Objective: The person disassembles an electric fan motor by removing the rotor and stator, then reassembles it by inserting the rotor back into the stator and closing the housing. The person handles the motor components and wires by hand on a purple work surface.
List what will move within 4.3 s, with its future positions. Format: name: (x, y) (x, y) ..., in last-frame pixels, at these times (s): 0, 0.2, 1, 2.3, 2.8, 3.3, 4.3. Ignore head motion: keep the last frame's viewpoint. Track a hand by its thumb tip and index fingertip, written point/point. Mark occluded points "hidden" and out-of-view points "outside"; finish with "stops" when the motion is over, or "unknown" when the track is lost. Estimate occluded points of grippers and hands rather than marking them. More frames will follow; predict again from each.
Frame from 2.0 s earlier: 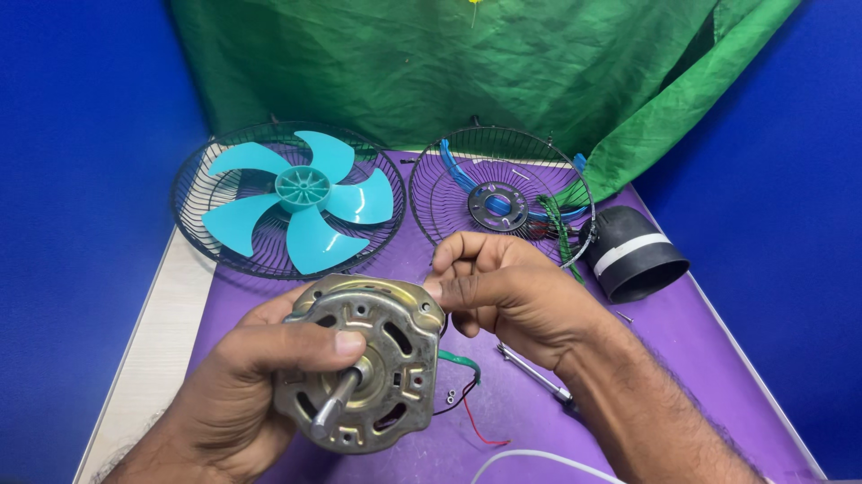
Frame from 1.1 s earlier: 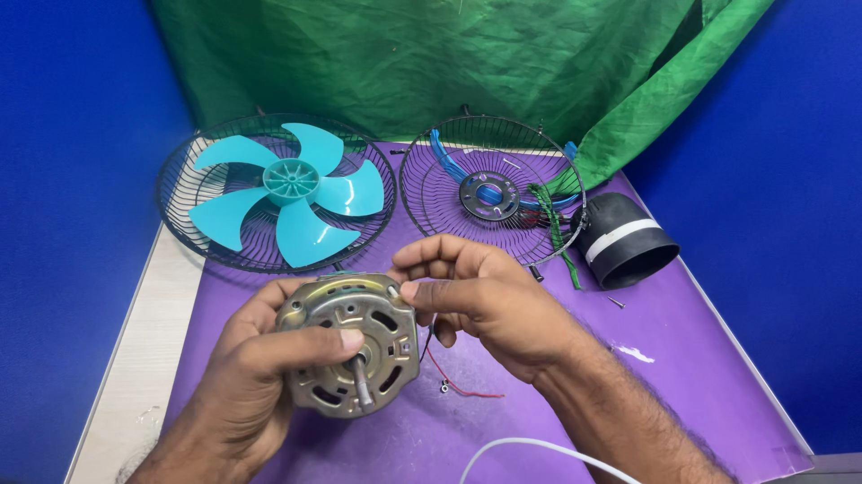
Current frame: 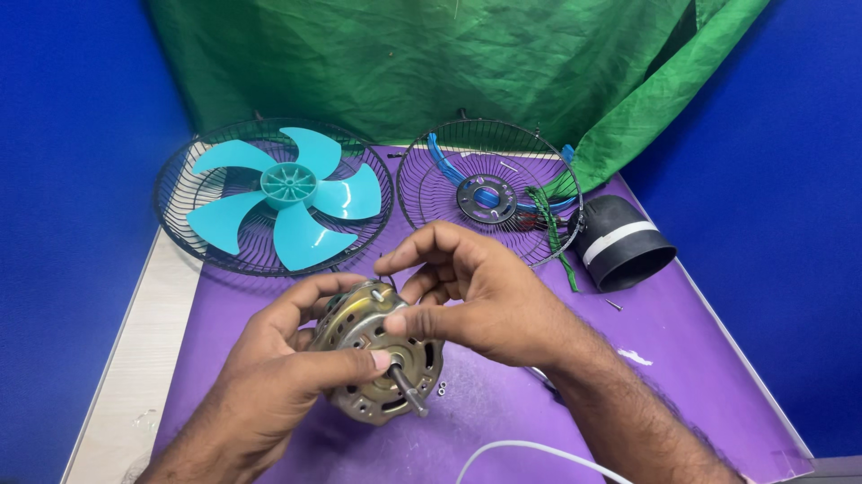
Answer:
metal fan motor with wires: (374, 352) (355, 345) (361, 365) (372, 353) (374, 350) (377, 355) (382, 373)
small silver nut: (443, 384) (443, 384) (444, 363) (407, 330) (410, 328) hidden hidden
left hand: (378, 362)/(365, 291) (358, 353)/(341, 287) (364, 364)/(348, 314) (395, 387)/(379, 300) (392, 391)/(383, 302) (389, 391)/(379, 306) (403, 406)/(389, 321)
right hand: (408, 321)/(400, 271) (433, 320)/(436, 307) (448, 368)/(448, 359) (417, 339)/(414, 330) (426, 330)/(417, 329) (425, 321)/(410, 330) (418, 346)/(394, 336)

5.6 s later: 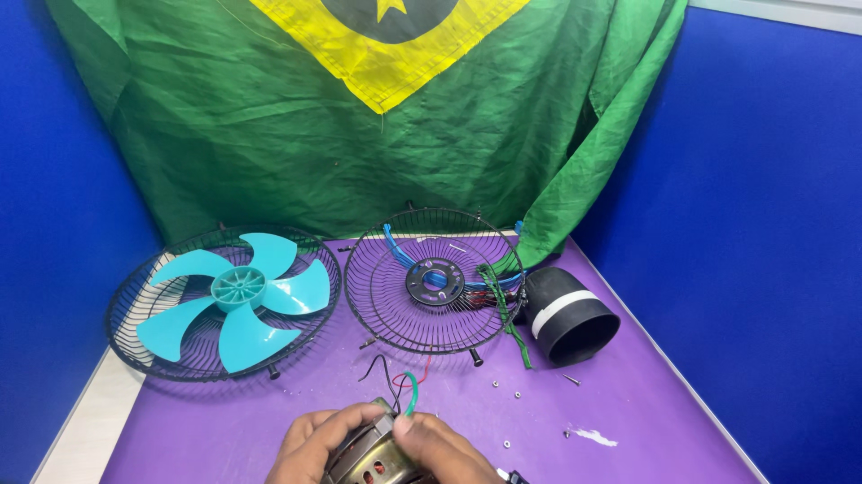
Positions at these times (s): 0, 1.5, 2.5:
metal fan motor with wires: (373, 460) (392, 451) (374, 454)
left hand: (375, 468)/(374, 410) (381, 455)/(394, 419) (365, 456)/(373, 422)

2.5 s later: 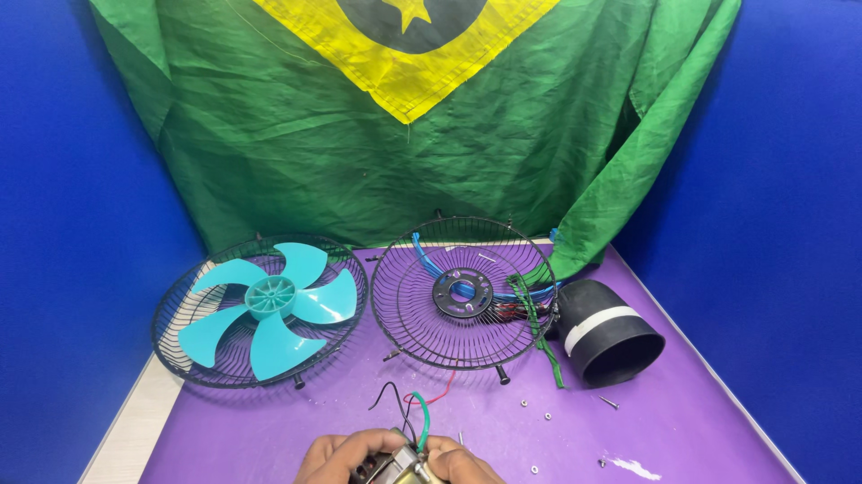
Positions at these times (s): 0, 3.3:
metal fan motor with wires: (396, 471) (425, 480)
left hand: (385, 473)/(395, 438) (383, 465)/(395, 463)
right hand: (439, 452)/(420, 443) (466, 476)/(434, 464)

